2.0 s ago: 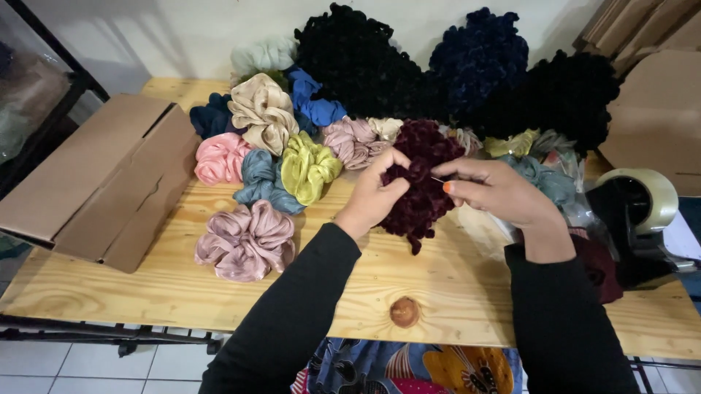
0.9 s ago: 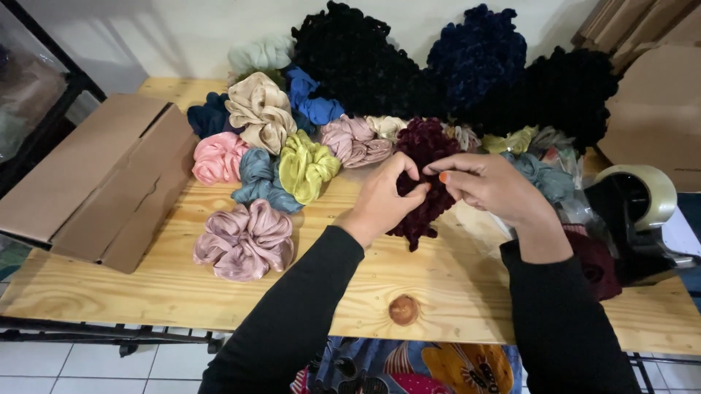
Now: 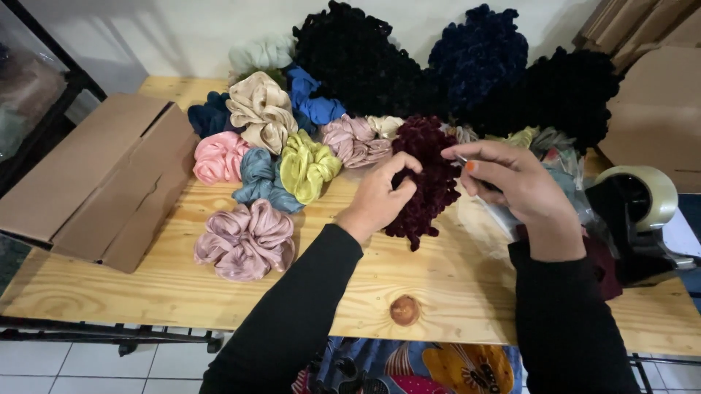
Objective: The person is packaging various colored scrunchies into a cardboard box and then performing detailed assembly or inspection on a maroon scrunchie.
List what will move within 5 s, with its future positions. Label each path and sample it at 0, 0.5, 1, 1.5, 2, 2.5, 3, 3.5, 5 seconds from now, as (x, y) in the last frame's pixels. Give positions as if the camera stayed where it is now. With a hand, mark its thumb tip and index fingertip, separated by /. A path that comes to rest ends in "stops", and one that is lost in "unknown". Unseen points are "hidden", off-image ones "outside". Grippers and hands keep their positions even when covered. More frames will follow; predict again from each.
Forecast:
maroon ruffled velvet scrunchie: (424, 178) (425, 179) (423, 172) (425, 164) (423, 168) (425, 168) (421, 171) (420, 176) (415, 176)
thin metal-tipped tool with white handle: (462, 161) (447, 171) (440, 171) (435, 171) (439, 173) (434, 174) (441, 172) (436, 168) (438, 173)
left hand: (413, 181)/(423, 169) (419, 190)/(422, 181) (416, 181)/(404, 166) (416, 179)/(410, 140) (416, 176)/(408, 160) (423, 178)/(403, 149) (419, 178)/(407, 140) (420, 169)/(407, 167) (415, 175)/(400, 157)
right hand: (469, 164)/(450, 148) (455, 174)/(438, 161) (453, 174)/(435, 158) (445, 177)/(427, 154) (449, 178)/(427, 161) (444, 176)/(424, 160) (449, 171)/(432, 162) (443, 171)/(423, 159) (446, 181)/(427, 164)

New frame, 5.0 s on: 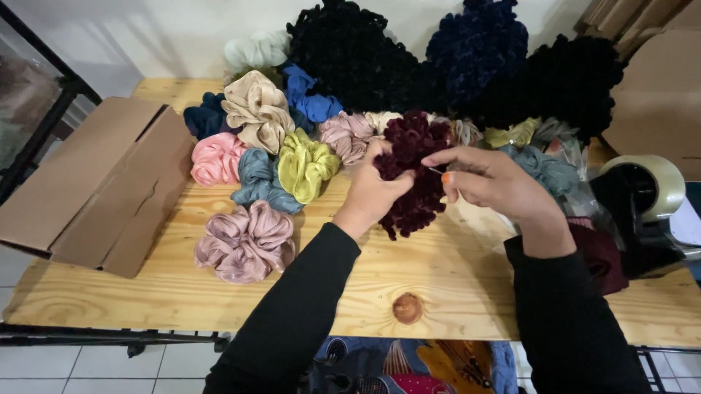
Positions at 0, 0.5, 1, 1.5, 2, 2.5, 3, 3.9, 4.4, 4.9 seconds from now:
thin metal-tipped tool with white handle: (437, 171) (454, 158) (420, 199) (446, 167) (437, 166) (455, 157) (449, 159) (455, 159) (445, 165) (437, 164)
left hand: (414, 172)/(398, 154) (414, 168)/(395, 135) (401, 163)/(391, 159) (405, 172)/(397, 141) (412, 168)/(405, 181) (413, 171)/(399, 145) (407, 174)/(412, 164) (409, 172)/(395, 158) (410, 185)/(423, 169) (410, 170)/(414, 166)
right hand: (444, 179)/(425, 161) (460, 163)/(441, 142) (434, 199)/(411, 178) (454, 170)/(435, 157) (444, 169)/(425, 158) (461, 164)/(442, 143) (457, 165)/(437, 145) (464, 164)/(443, 147) (456, 167)/(436, 153) (447, 166)/(428, 150)

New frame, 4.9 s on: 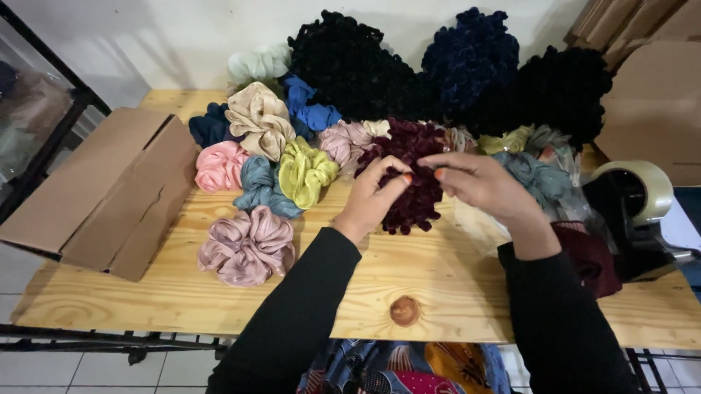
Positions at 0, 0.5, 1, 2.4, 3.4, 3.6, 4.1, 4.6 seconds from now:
thin metal-tipped tool with white handle: (432, 170) (420, 183) (442, 168) (429, 177) (442, 174) (457, 161) (438, 173) (441, 170)
left hand: (406, 175)/(410, 171) (411, 174)/(394, 151) (400, 176)/(388, 153) (400, 182)/(401, 156) (406, 187)/(398, 157) (407, 191)/(418, 145) (407, 200)/(428, 182) (422, 188)/(417, 188)
right hand: (442, 171)/(423, 156) (428, 184)/(417, 167) (448, 170)/(433, 154) (440, 179)/(424, 152) (452, 177)/(437, 166) (463, 169)/(447, 143) (447, 175)/(431, 165) (447, 173)/(434, 158)

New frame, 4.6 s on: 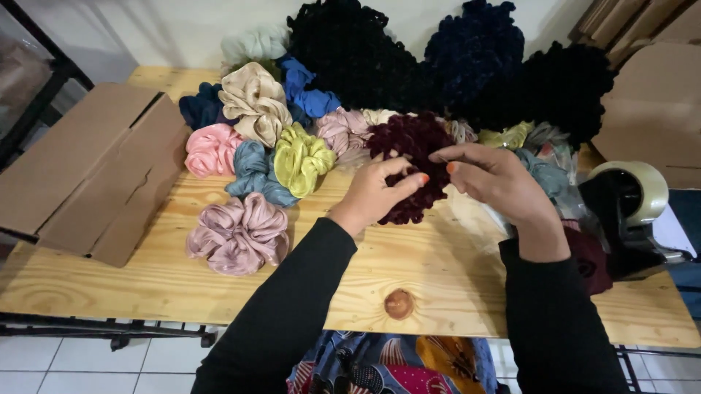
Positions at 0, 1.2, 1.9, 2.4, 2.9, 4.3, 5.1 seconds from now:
maroon ruffled velvet scrunchie: (410, 163) (412, 170) (413, 176) (412, 177) (412, 173) stops
thin metal-tipped tool with white handle: (445, 163) (440, 154) (451, 146) (438, 165) (442, 172) (449, 161) (448, 168)
left hand: (423, 180)/(418, 180) (416, 181)/(414, 136) (418, 187)/(418, 148) (415, 163)/(408, 156) (412, 187)/(411, 152) (417, 191)/(424, 162) (404, 182)/(417, 142)
right hand: (451, 166)/(437, 150) (448, 164)/(442, 134) (457, 150)/(449, 133) (442, 166)/(431, 146) (449, 174)/(434, 160) (454, 167)/(437, 153) (456, 171)/(441, 160)

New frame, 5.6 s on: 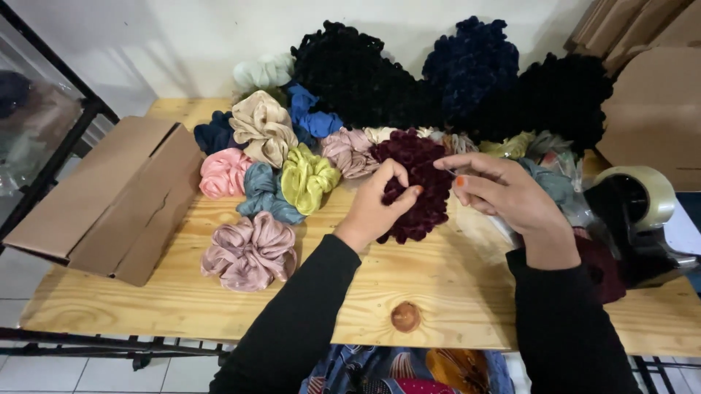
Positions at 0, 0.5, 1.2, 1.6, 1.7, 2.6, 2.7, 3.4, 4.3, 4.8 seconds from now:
thin metal-tipped tool with white handle: (452, 173) (450, 170) (449, 171) (437, 177) (434, 188) (447, 173) (436, 176) (435, 174) (426, 185) (441, 180)
left hand: (417, 187)/(407, 180) (416, 194)/(409, 181) (417, 203)/(419, 185) (422, 190)/(408, 174) (422, 190)/(402, 165) (418, 188)/(414, 180) (411, 174)/(413, 180) (413, 196)/(407, 160) (416, 178)/(401, 182) (411, 201)/(406, 181)
right hand: (459, 180)/(441, 162) (456, 182)/(437, 166) (454, 177)/(435, 164) (443, 182)/(429, 171) (443, 185)/(430, 175) (450, 176)/(437, 164) (445, 179)/(432, 169) (442, 180)/(428, 165) (436, 187)/(418, 173) (451, 184)/(434, 170)

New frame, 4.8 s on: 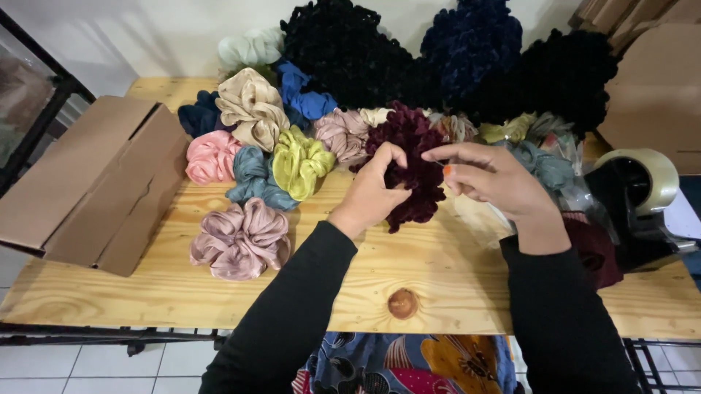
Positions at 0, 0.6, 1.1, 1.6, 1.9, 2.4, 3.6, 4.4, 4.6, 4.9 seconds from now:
thin metal-tipped tool with white handle: (440, 164) (431, 176) (436, 168) (433, 167) (447, 158) (447, 158) (449, 159) (442, 160) (442, 166) (433, 166)
left hand: (409, 187)/(403, 165) (412, 166)/(404, 169) (412, 189)/(405, 167) (411, 190)/(420, 184) (407, 181)/(412, 177) (413, 180)/(403, 160) (411, 182)/(410, 158) (413, 181)/(413, 152) (411, 180)/(411, 157) (416, 184)/(410, 163)
right hand: (451, 168)/(433, 154) (440, 180)/(422, 165) (447, 171)/(429, 161) (442, 170)/(428, 160) (457, 166)/(442, 154) (453, 166)/(437, 145) (461, 162)/(447, 150) (449, 166)/(432, 152) (453, 168)/(436, 158) (445, 172)/(427, 150)

